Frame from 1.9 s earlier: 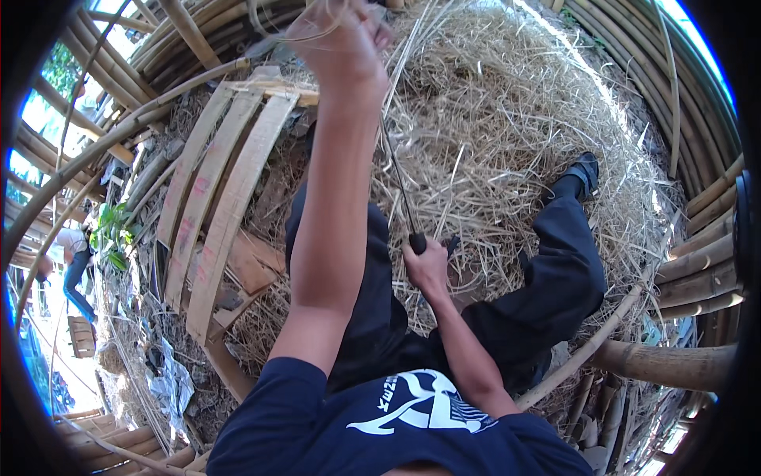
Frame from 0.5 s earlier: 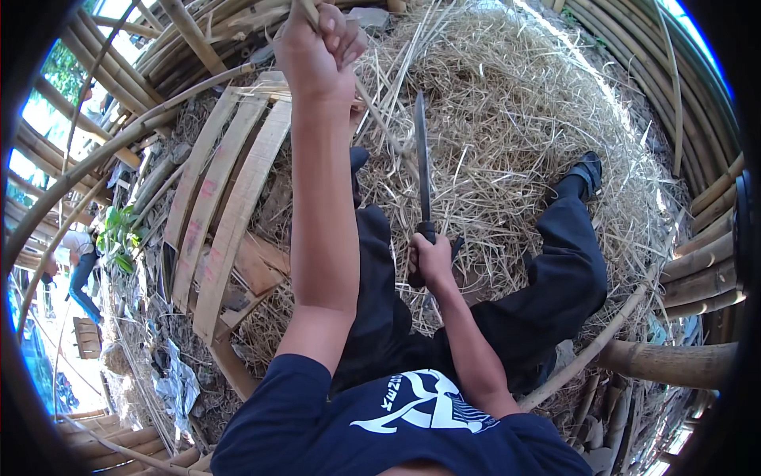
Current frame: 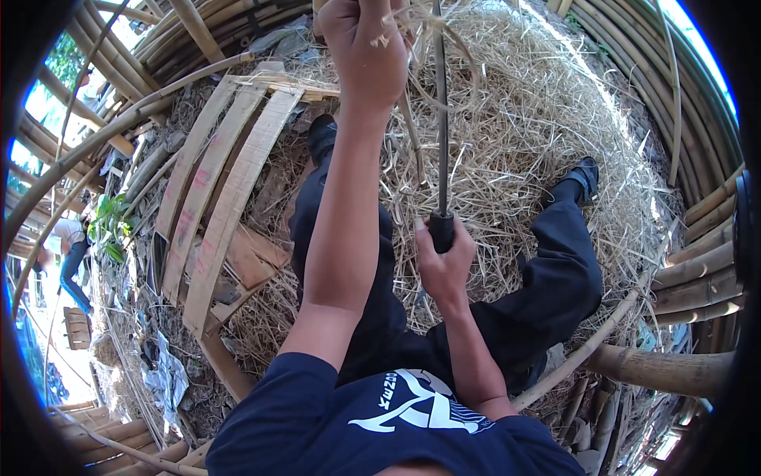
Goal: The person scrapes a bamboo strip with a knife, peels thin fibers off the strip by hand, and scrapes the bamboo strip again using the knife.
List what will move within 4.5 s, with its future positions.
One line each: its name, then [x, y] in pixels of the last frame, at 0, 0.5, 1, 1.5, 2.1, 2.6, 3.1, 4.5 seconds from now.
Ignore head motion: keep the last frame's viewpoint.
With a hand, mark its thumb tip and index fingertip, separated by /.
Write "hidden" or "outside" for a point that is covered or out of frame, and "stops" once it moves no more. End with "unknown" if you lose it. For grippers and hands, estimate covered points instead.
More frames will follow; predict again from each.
long knife with black handle: [442, 143] [424, 180] [428, 177] [430, 164] [428, 159] [422, 155] [423, 184] [409, 168]
thin bamboo strip: [397, 77] [396, 86] [409, 90] [419, 103] [426, 105] [411, 88] [398, 81] [402, 78]
left hand: outside/[390, 12] outside/[385, 16] outside/[390, 10] outside/[407, 6] outside/[411, 8] outside/[382, 10] outside/[375, 16] outside
right hand: [422, 222]/[429, 231] [416, 231]/[420, 246] [417, 226]/[422, 234] [418, 220]/[421, 229] [417, 214]/[423, 224] [416, 211]/[420, 219] [415, 222]/[419, 233] [399, 237]/[404, 248]

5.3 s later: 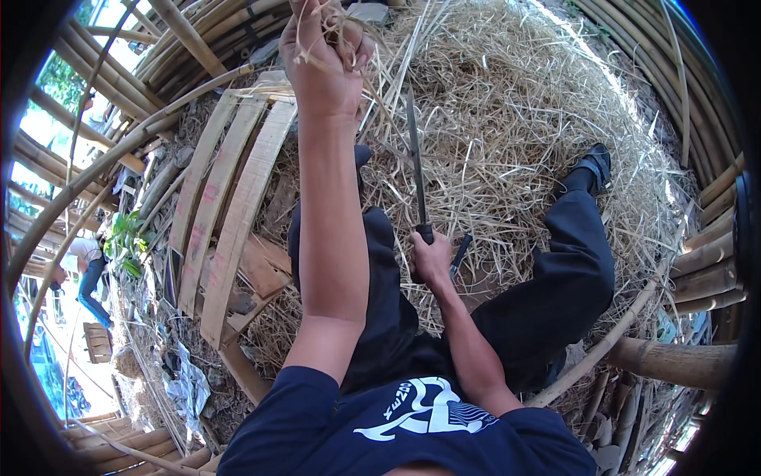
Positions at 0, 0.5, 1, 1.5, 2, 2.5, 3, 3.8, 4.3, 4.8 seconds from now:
long knife with black handle: [419, 184] [416, 196] [412, 187] [418, 179] [415, 191] [422, 178] [410, 182] [418, 191] [420, 166] [412, 140]
thin bamboo strip: [363, 81] [375, 88] [376, 81] [353, 71] [361, 71] [367, 44] [376, 54] [375, 62] [394, 77] [376, 81]
left hand: outside/[333, 20] outside/[347, 21] outside/[350, 16] outside/[341, 20] outside/[378, 18] outside/[356, 24] outside/[381, 6] outside/[345, 26] outside/[344, 17] outside/[316, 26]
right hand: [414, 235]/[417, 247] [412, 236]/[417, 245] [404, 233]/[411, 243] [405, 232]/[407, 241] [416, 230]/[418, 236] [403, 233]/[408, 243] [414, 235]/[419, 242] [413, 234]/[419, 241] [408, 226]/[413, 229] [404, 213]/[411, 218]

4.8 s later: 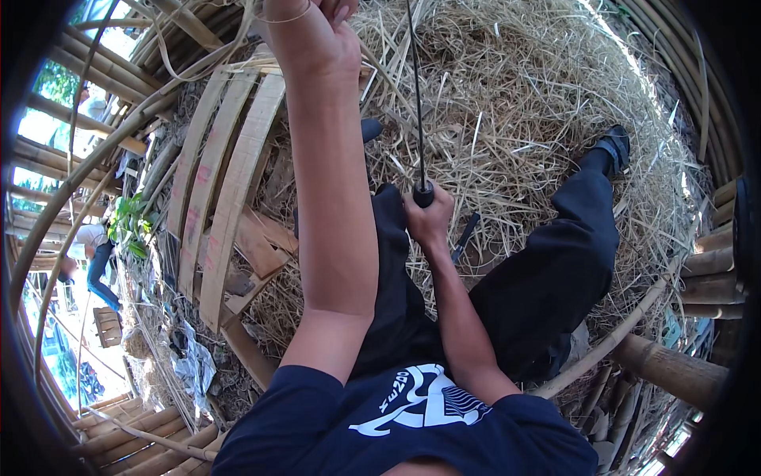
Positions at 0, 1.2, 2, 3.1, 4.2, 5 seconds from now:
long knife with black handle: [419, 113] [423, 135] [426, 145] [430, 166] [433, 209] [426, 190]
thin bamboo strip: [363, 50] [351, 54] [358, 55] [346, 65] [347, 68] [300, 50]
left hand: outside outside/[271, 6] outside outside/[277, 4] outside/[280, 10] unknown
right hand: [409, 192]/[416, 197] [410, 201]/[413, 207] [415, 207]/[420, 214] [416, 221]/[419, 227] [423, 245]/[425, 250] [406, 228]/[411, 238]

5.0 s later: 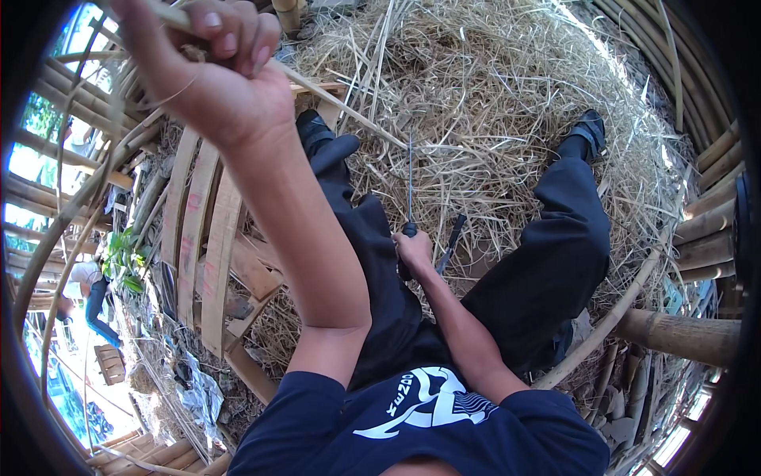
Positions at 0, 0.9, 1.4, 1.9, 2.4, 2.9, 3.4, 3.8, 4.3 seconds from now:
long knife with black handle: [410, 196] [419, 198] [399, 145] [420, 192] [421, 209] [414, 158] [395, 144] [376, 131] [376, 120]
thin bamboo strip: [285, 71] [305, 82] [315, 75] [310, 61] [293, 61] [280, 60] [327, 71] [319, 77] [325, 71]
left hand: [112, 11]/[210, 39] outside/[226, 14] outside [172, 4]/outside [161, 8]/[199, 1] [152, 14]/[208, 4] outside outside outside
right hand: [396, 235]/[401, 245] [409, 218]/[414, 232] [396, 209]/[412, 204] [413, 212]/[412, 226] [418, 230]/[429, 237] [404, 201]/[410, 216] [396, 204]/[407, 209] [386, 205]/[397, 210] [388, 203]/[398, 208]

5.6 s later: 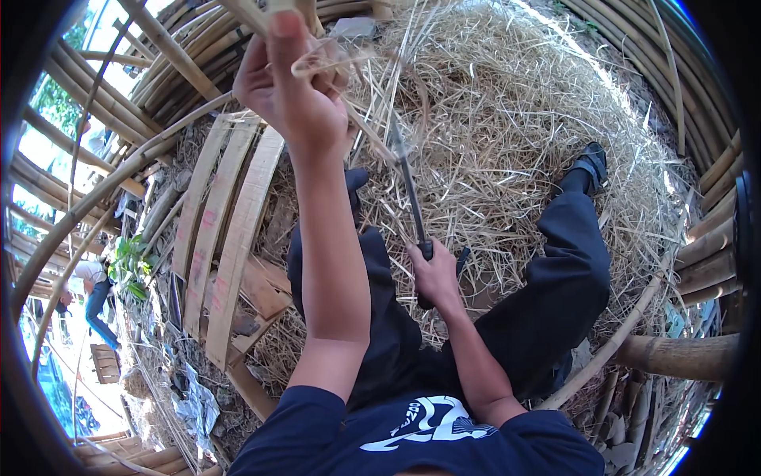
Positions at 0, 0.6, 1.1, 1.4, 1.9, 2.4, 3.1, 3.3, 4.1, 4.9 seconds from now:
long knife with black handle: [411, 200] [404, 201] [402, 202] [434, 159] [408, 194] [417, 232] [420, 233] [402, 199] [408, 167] [401, 218]
thin bamboo strip: [333, 90] [324, 99] [318, 103] [325, 100] [327, 105] [315, 103] [319, 108] [322, 103] stops
left hand: [267, 28]/[305, 60] [169, 85]/[277, 29] [162, 104]/[260, 45] [160, 92]/[258, 41] [194, 75]/[281, 53] [187, 89]/[263, 67] [188, 91]/[270, 64] [188, 82]/[274, 56] [178, 70]/[267, 42] [197, 55]/[283, 45]
right hand: [411, 245]/[422, 255] [406, 250]/[420, 254] [403, 252]/[414, 257] [412, 240]/[420, 238] [405, 248]/[414, 259] [410, 252]/[419, 255] [412, 259]/[419, 265] [399, 246]/[407, 251] [396, 247]/[404, 251] [400, 256]/[406, 260]

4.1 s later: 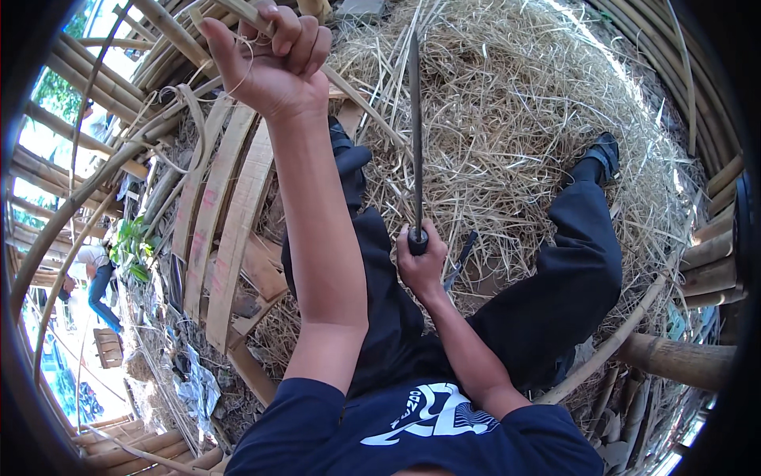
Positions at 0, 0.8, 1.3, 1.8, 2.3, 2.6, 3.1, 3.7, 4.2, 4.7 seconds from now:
long knife with black handle: [417, 149] [409, 200] [405, 192] [408, 193] [410, 195] [403, 183] [408, 195] [410, 198] [421, 207] [426, 224]
thin bamboo strip: [325, 69] [327, 73] [331, 73] [342, 72] [337, 66] [323, 70] [325, 71] [329, 70] [316, 77] [325, 74]
left hand: [175, 49]/[269, 17] [193, 32]/[286, 20] [183, 39]/[277, 25] [197, 26]/[290, 14] [191, 27]/[290, 13] [181, 38]/[272, 20] [182, 41]/[272, 20] [190, 36]/[277, 19] [183, 39]/[269, 27] [170, 58]/[262, 33]
right hand: [403, 230]/[411, 234] [407, 240]/[413, 244] [405, 239]/[410, 244] [407, 236]/[417, 236] [407, 237]/[416, 234] [405, 232]/[414, 230] [407, 234]/[416, 233] [408, 238]/[417, 234] [418, 239]/[424, 243] [419, 253]/[428, 254]

